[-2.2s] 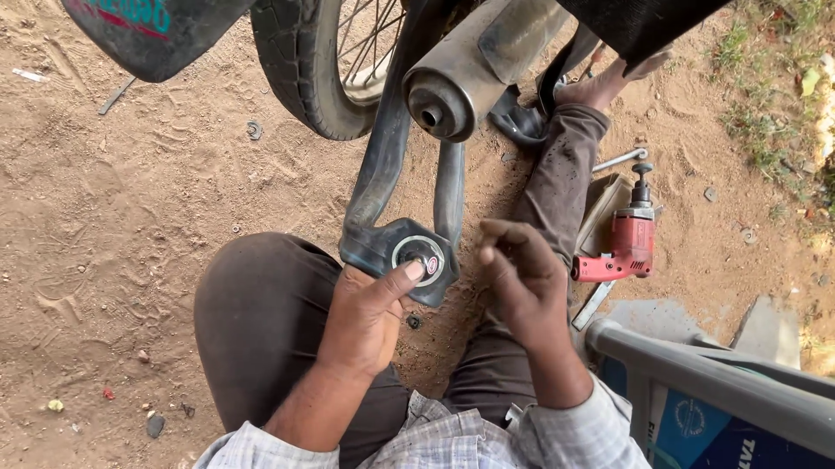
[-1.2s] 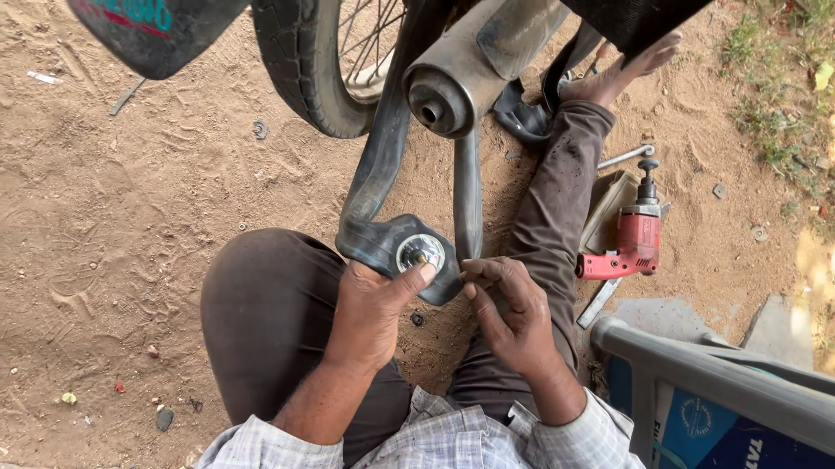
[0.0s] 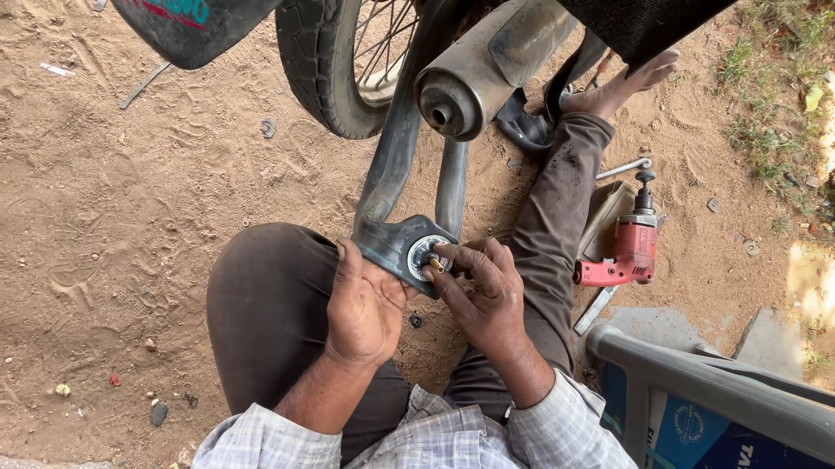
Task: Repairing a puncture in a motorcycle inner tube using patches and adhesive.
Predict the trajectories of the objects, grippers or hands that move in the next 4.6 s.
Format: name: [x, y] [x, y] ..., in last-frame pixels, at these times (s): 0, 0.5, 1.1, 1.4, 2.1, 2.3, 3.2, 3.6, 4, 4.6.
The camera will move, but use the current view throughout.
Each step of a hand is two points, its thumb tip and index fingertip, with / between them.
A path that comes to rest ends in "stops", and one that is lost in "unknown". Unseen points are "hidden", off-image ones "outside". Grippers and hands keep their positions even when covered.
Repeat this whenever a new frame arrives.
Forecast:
round valve patch with brass stem: [429, 258] [428, 258] [429, 256] [424, 257] [421, 262] [422, 263] [413, 262] stops
left hand: [335, 240]/[405, 220] [328, 237]/[404, 220] [328, 236]/[404, 218] [329, 235]/[400, 217] [353, 235]/[392, 217] [358, 235]/[398, 223] [340, 237]/[391, 224] [337, 236]/[388, 221] stops
right hand: [427, 274]/[441, 246] [425, 278]/[439, 245] [499, 259]/[487, 229] [473, 286]/[462, 257] [460, 317]/[450, 267] [458, 320]/[441, 264] [446, 311]/[420, 265] [444, 312]/[419, 265] [443, 310]/[418, 266] [441, 306]/[430, 257]

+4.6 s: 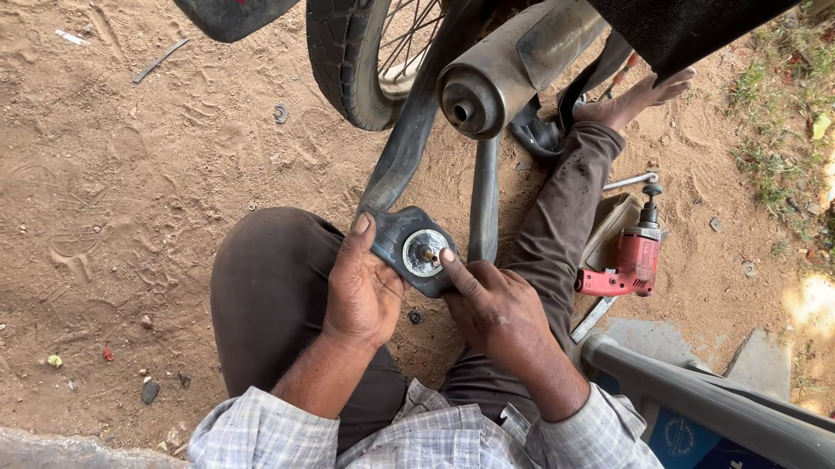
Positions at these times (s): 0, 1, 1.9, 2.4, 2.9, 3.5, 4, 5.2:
black rubber inner tube: [391, 234] [402, 238] [417, 237] [400, 239] [386, 240] [405, 259] [417, 247] [423, 220]
round valve patch with brass stem: [425, 253] [436, 260] [599, 289] outside outside outside hidden hidden
left hand: [355, 222]/[400, 208] [367, 228]/[413, 220] [361, 224]/[389, 229] unknown
right hand: [447, 301]/[440, 250] [439, 273]/[446, 253] [604, 301]/[588, 290] outside outside [483, 279]/[463, 269] [480, 332]/[486, 281] [478, 304]/[476, 267]

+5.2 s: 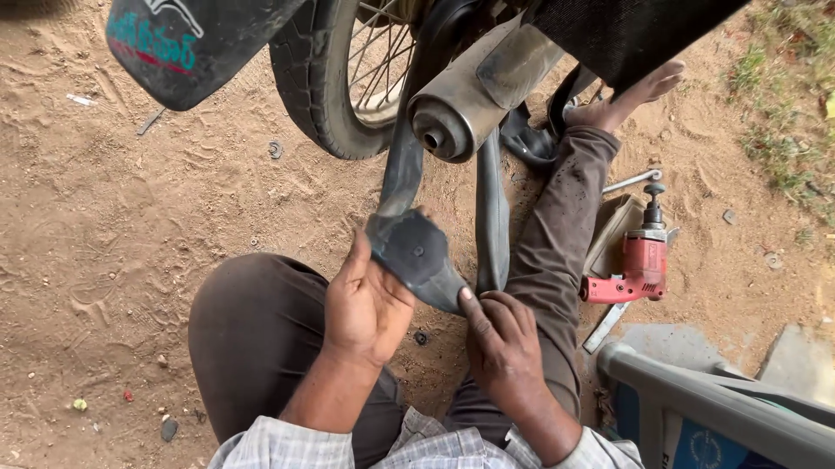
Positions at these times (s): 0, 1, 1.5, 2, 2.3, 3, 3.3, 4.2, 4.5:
black rubber inner tube: [411, 245] [441, 242] [463, 250] [452, 251] [451, 252] [443, 254] [441, 251] stops
left hand: [351, 229]/[400, 205] [389, 232]/[447, 221] [416, 240]/[471, 230] [409, 236]/[454, 226] [407, 240]/[449, 225] [354, 242]/[457, 237] [355, 242]/[459, 241] [343, 241]/[447, 231] [343, 240]/[449, 232]
right hand: [474, 322]/[468, 286] [552, 290]/[586, 258] [632, 290]/[599, 290] [646, 282]/[631, 281] [616, 295]/[613, 294] [448, 330]/[472, 267] [435, 327]/[459, 260] [455, 318]/[472, 261] [438, 333]/[451, 274]

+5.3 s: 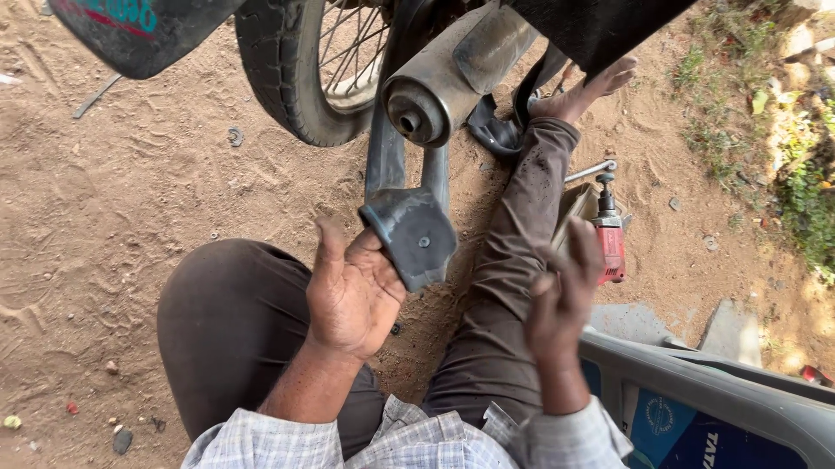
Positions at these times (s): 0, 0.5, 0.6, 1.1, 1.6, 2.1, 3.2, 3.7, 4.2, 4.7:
red electric drill with buffing wheel: [609, 248] [609, 248] [616, 244] [650, 236] [727, 360] [529, 420] [461, 406] [462, 407] [464, 402] [479, 387]
left hand: [316, 224]/[417, 216] [306, 219]/[410, 204] [311, 216]/[409, 200] [343, 206]/[396, 196] [355, 212]/[407, 198] [344, 213]/[398, 198] [366, 222]/[416, 213] stops
right hand: [538, 269]/[534, 247] [586, 292]/[556, 289] [590, 281]/[561, 277] [639, 261]/[634, 255] [640, 402]/[596, 361] [574, 399]/[524, 415] [535, 373]/[498, 402] [535, 374]/[495, 402] [538, 372]/[498, 399] [543, 364]/[503, 389]

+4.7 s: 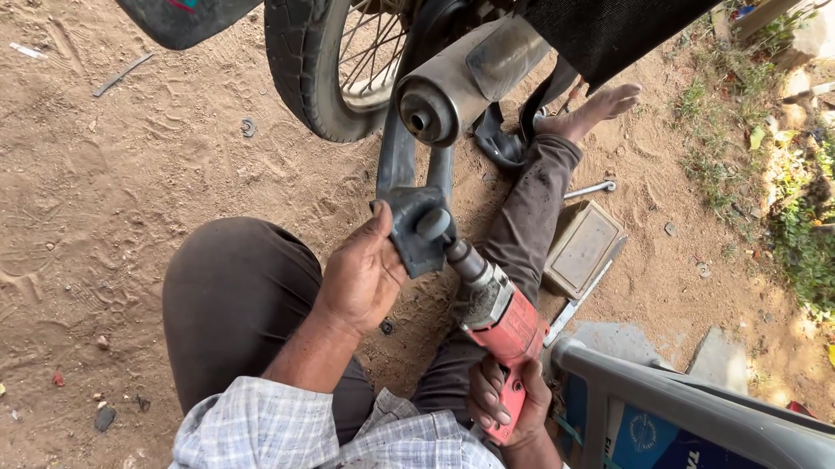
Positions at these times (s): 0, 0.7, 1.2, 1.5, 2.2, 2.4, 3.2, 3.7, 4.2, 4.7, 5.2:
black rubber inner tube: [412, 216] [367, 207] [401, 225] [405, 230] [407, 216] [405, 214] [404, 218] stops
red electric drill with buffing wheel: [504, 322] [566, 337] [552, 343] [557, 349] [507, 336] [502, 337] [506, 337] [495, 318] stops
left hand: [378, 205]/[427, 200] [329, 203]/[372, 187] [352, 199]/[395, 194] [356, 200]/[408, 197] [358, 202]/[409, 202] [356, 202]/[408, 203] [359, 204]/[403, 199] [373, 211]/[416, 212] [377, 208]/[420, 213] [370, 205]/[414, 205] [375, 211]/[417, 211]
right hand: [542, 360]/[501, 382] [600, 390]/[544, 386] [594, 390]/[540, 402] [596, 396]/[541, 411] [545, 375]/[502, 399] [541, 376]/[500, 403] [545, 371]/[505, 400] [530, 355]/[491, 385] [537, 355]/[496, 382] stops

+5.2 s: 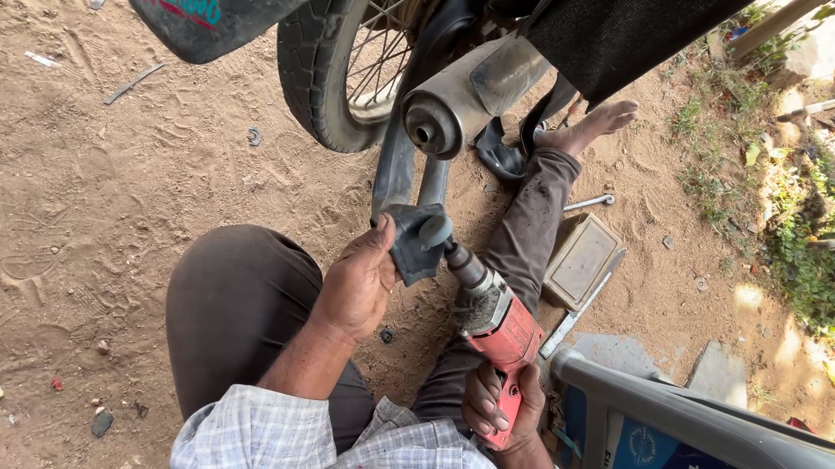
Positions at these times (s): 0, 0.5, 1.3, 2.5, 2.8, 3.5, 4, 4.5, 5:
black rubber inner tube: [410, 232] [410, 230] [411, 228] [411, 227] [403, 225] [407, 222] [416, 218] [413, 199] [344, 188]
red electric drill with buffing wheel: [501, 327] [500, 329] [489, 343] [499, 330] [495, 342] [499, 336] [554, 312] [546, 310] [701, 364]
left hand: [379, 219]/[421, 220] [378, 217]/[422, 219] [367, 211]/[413, 209] [364, 213]/[403, 221] [356, 211]/[398, 210] [366, 202]/[407, 207] [357, 214]/[419, 225] [361, 210]/[425, 191] [550, 68]/[567, 69]
right hand: [539, 364]/[499, 391] [536, 365]/[497, 391] [529, 376]/[491, 406] [536, 366]/[497, 391] [534, 376]/[494, 404] [540, 373]/[498, 396] [582, 346]/[544, 359] [575, 343]/[537, 353] [688, 432]/[653, 382]

